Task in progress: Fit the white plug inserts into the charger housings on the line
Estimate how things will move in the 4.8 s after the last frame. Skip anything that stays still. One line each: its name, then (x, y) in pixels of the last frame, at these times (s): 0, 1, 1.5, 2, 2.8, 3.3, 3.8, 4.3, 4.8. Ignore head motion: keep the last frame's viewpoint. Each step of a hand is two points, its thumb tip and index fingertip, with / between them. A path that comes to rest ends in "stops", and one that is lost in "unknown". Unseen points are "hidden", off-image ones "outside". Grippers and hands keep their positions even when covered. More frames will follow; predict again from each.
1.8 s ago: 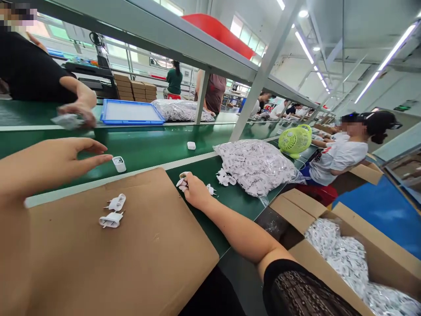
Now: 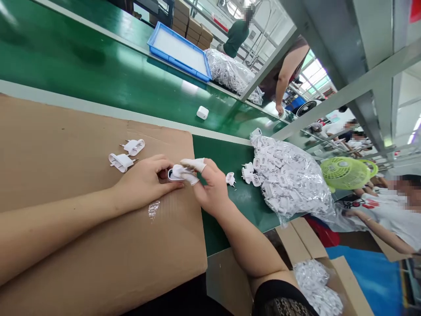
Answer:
white charger housing: (173, 176) (184, 180) (151, 87) outside stops
white two-pin plug insert: (178, 171) (184, 173) (155, 75) hidden hidden hidden hidden hidden hidden
white charger housing: (203, 112) (203, 112) (203, 112) (193, 130) (172, 166) (179, 171) (181, 171) (175, 168) (136, 91)
white two-pin plug insert: (231, 179) (231, 179) (221, 164) (207, 164) (200, 169) (182, 173) (182, 170) (185, 172) (140, 83)
white two-pin plug insert: hidden hidden (237, 167) (237, 167) (237, 167) (237, 167) (237, 167) (237, 167) (224, 165)
left hand: (185, 182)/(175, 178) (183, 174)/(174, 172) (143, 90)/(121, 85) unknown
right hand: (190, 172)/(181, 161) (195, 178)/(195, 153) (223, 168)/(220, 158) (212, 166)/(205, 157) (197, 171)/(198, 159) (194, 176)/(179, 167) (193, 176)/(182, 178) (192, 169)/(199, 144) (227, 166)/(220, 161)

